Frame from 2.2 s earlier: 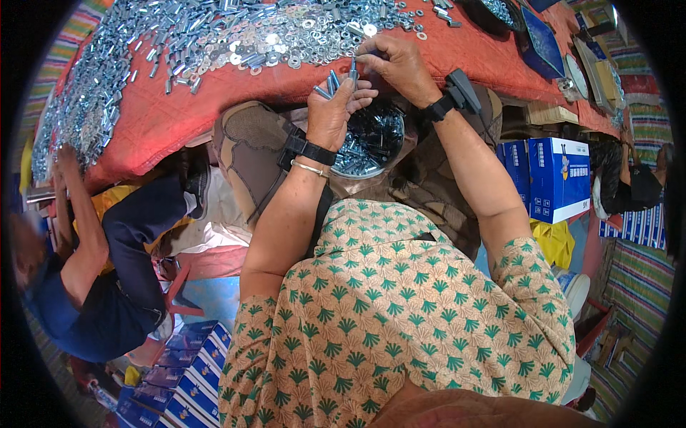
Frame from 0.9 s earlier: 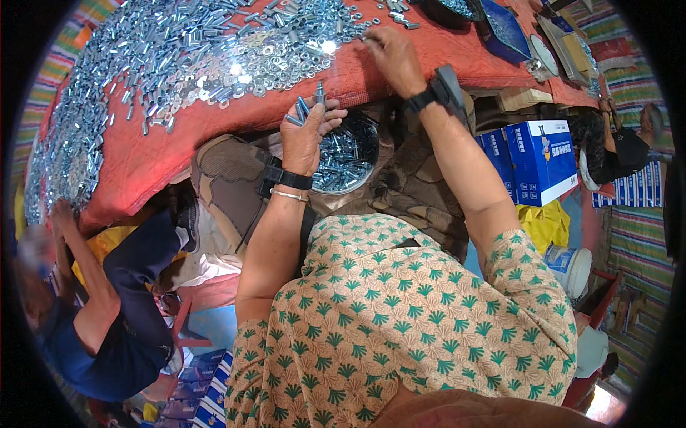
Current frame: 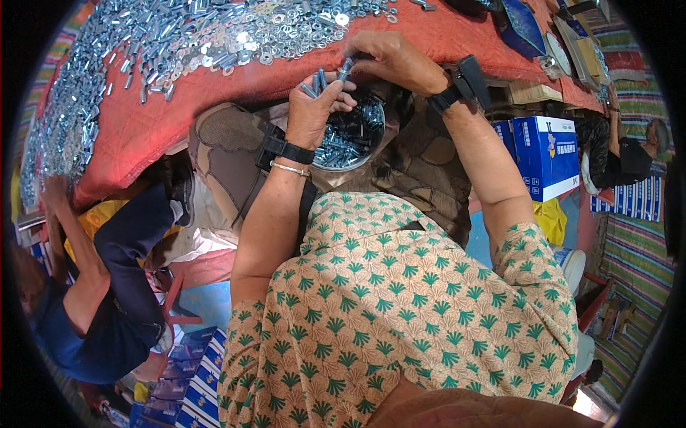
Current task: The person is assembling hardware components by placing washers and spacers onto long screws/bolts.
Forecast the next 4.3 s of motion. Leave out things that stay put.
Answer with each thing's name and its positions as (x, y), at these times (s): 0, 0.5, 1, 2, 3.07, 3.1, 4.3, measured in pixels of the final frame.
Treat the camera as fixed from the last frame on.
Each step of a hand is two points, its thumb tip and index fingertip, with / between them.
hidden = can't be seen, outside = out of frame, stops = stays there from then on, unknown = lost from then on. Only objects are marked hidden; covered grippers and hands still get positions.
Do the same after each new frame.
bunch of steel bolts: (315, 85) (319, 88) (315, 87) (315, 91) (322, 97) (322, 97) (330, 101)
steel bolt with sleeve: (344, 72) (348, 81) (344, 77) (345, 79) (352, 88) (352, 88) (346, 87)
small hex nut: (348, 61) (354, 68) (352, 68) (350, 67) (357, 75) (357, 74) (351, 78)
left hand: (340, 81)/(343, 77) (344, 88)/(349, 83) (342, 85)/(344, 79) (340, 89)/(345, 84) (346, 96)/(352, 86) (348, 96)/(354, 86) (343, 98)/(344, 83)
right hand: (356, 66)/(347, 52) (358, 75)/(353, 68) (346, 72)/(349, 67) (355, 72)/(343, 65) (363, 77)/(352, 70) (365, 76)/(353, 70) (350, 72)/(364, 72)

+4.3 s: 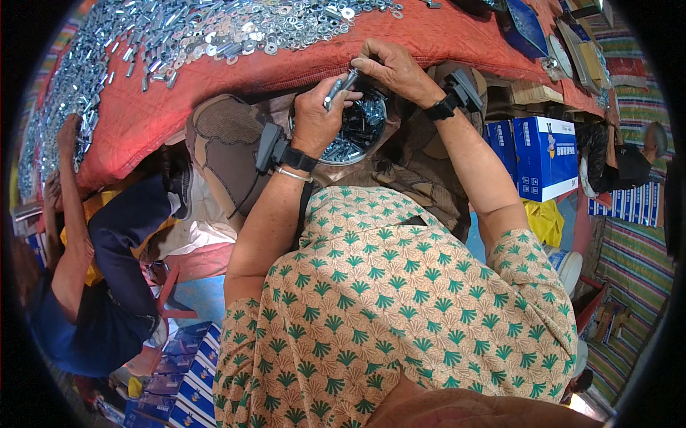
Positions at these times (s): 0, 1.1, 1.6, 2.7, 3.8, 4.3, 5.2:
bunch of steel bolts: (333, 93) (329, 86) (331, 87) (324, 86) (321, 90) (319, 85) (305, 86)
left hand: (347, 90)/(348, 75) (348, 88)/(352, 81) (349, 88)/(349, 78) (344, 87)/(351, 84) (341, 90)/(344, 87) (340, 84)/(343, 80) (309, 68)/(328, 78)
right hand: (355, 64)/(368, 65) (366, 71)/(361, 65) (360, 65)/(360, 70) (368, 76)/(357, 66) (367, 75)/(360, 73) (365, 68)/(364, 68) (371, 49)/(373, 45)

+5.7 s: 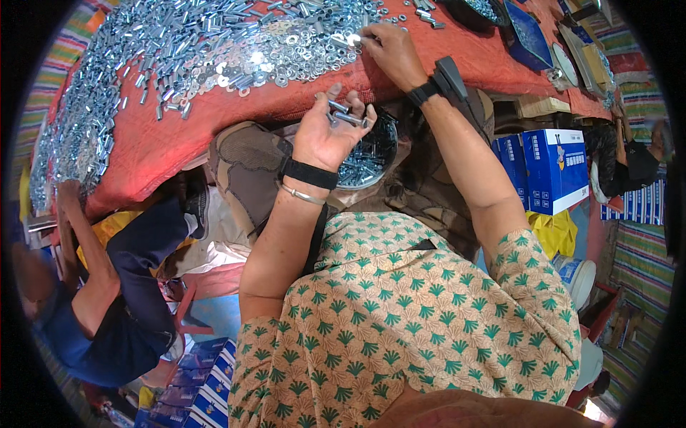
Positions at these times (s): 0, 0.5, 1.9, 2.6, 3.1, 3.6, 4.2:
bunch of steel bolts: (343, 112) (331, 101) (331, 95) (330, 102) (320, 102) stops
left hand: (321, 94)/(338, 88) (346, 103)/(357, 99) (351, 93)/(357, 97) (350, 96)/(355, 102) (341, 94)/(344, 99) (345, 93)/(350, 98) (342, 89)/(342, 94)
right hand: (363, 39)/(362, 29) (363, 39)/(367, 35) (352, 89)/(351, 90) (365, 77)/(362, 72) (350, 58)/(348, 51) (356, 71)/(355, 66) (372, 38)/(367, 32)

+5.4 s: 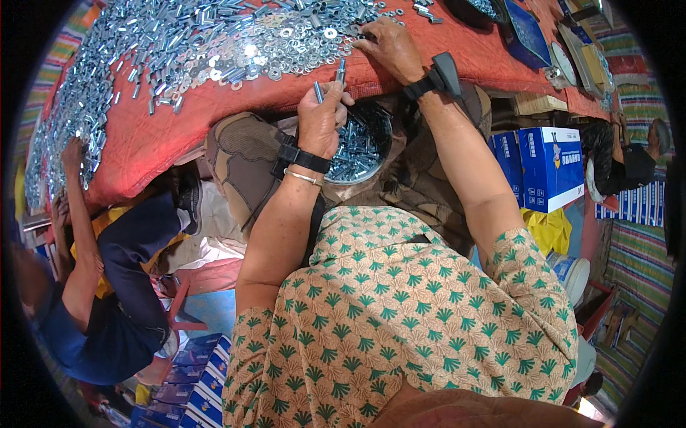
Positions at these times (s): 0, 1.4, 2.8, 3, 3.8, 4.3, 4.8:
bunch of steel bolts: (318, 92) (330, 97) (308, 98) (307, 100) (333, 98) (336, 96) (338, 100)
steel bolt with sleeve: (340, 73) (358, 87) (330, 79) (327, 80) hidden hidden hidden
steel spacer sleeve: hidden hidden hidden hidden hidden (365, 51) (353, 80)
small hex nut: hidden (365, 77) (332, 67) (330, 70) hidden hidden hidden
left hand: (339, 83)/(342, 89) (354, 96)/(352, 96) (332, 90)/(331, 92) (330, 91)/(329, 93) (348, 99)/(360, 96) (352, 102)/(359, 93) (352, 103)/(360, 104)
right hand: (361, 40)/(366, 33) (360, 71)/(365, 76) (365, 75)/(370, 49) (354, 105)/(360, 65) (370, 16)/(359, 8) (372, 49)/(363, 42) (359, 80)/(353, 73)

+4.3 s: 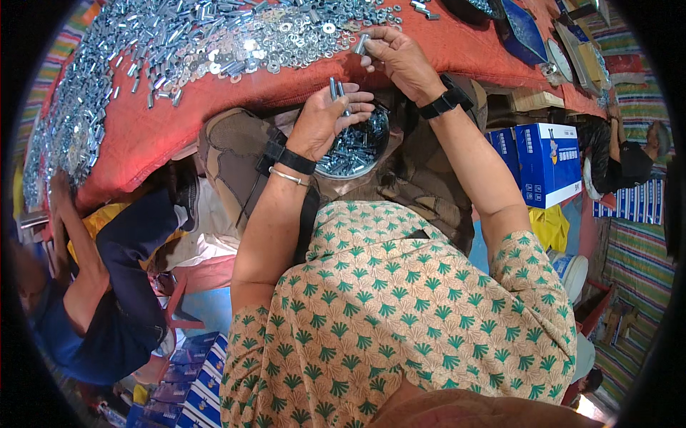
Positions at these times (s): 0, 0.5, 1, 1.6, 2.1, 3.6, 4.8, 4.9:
bunch of steel bolts: (333, 90) (336, 93) (325, 88) (312, 85) (316, 84) (320, 86) stops
steel bolt: (342, 93) (349, 87) (344, 85) (332, 75) (335, 74) (339, 76) stops
steel spacer sleeve: (362, 45) (350, 73) (346, 82) (331, 78) (335, 78) (338, 80) stops
left hand: (350, 95)/(356, 87) (349, 96)/(358, 97) (341, 91)/(348, 92) (328, 83)/(334, 83) (333, 82)/(341, 83) (337, 85)/(343, 84) stops
right hand: (369, 43)/(360, 37) (357, 73)/(350, 67) (349, 88)/(343, 83) (330, 29)/(330, 21) (347, 65)/(347, 61) (358, 38)/(358, 31) (347, 46)/(352, 41) (343, 43)/(352, 37)

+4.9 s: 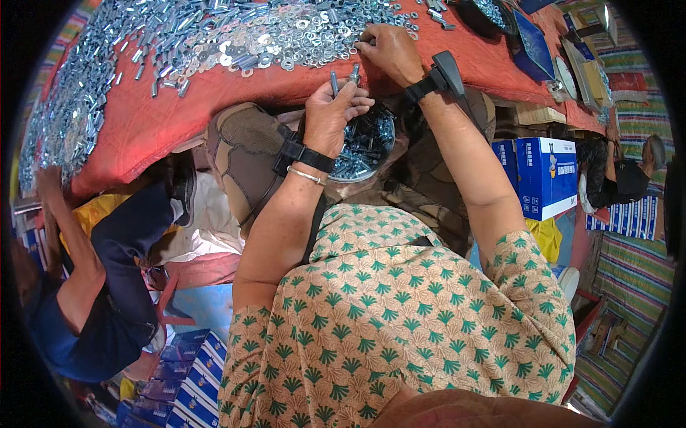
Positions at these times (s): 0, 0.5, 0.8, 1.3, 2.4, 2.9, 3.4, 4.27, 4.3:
bunch of steel bolts: (334, 85) (337, 84) (336, 86) (334, 84) (336, 82) (347, 88) (351, 92) (320, 91) (321, 91)
steel bolt: (355, 76) (356, 76) (357, 79) (354, 75) (358, 74) (370, 81) (368, 93) (339, 81) (340, 81)
steel spacer sleeve: (354, 79) (355, 79) (356, 81) (354, 78) (357, 77) (367, 84) (357, 84) (338, 84) (339, 84)
small hex nut: hidden hidden hidden hidden (368, 55) (376, 71) (362, 71) (340, 72) (341, 72)
left hand: (351, 84)/(355, 83) (355, 85)/(359, 84) (354, 86)/(358, 85) (352, 84)/(357, 84) (354, 82)/(360, 83) (365, 92)/(369, 89) (369, 97)/(374, 94) (340, 89)/(344, 86) (339, 89)/(343, 86)
right hand: (357, 45)/(366, 40) (384, 35)/(382, 36) (398, 43)/(394, 38) (406, 86)/(405, 84) (374, 61)/(369, 54) (378, 82)/(377, 75) (370, 89)/(372, 83) (375, 94)/(381, 62) (380, 91)/(386, 63)

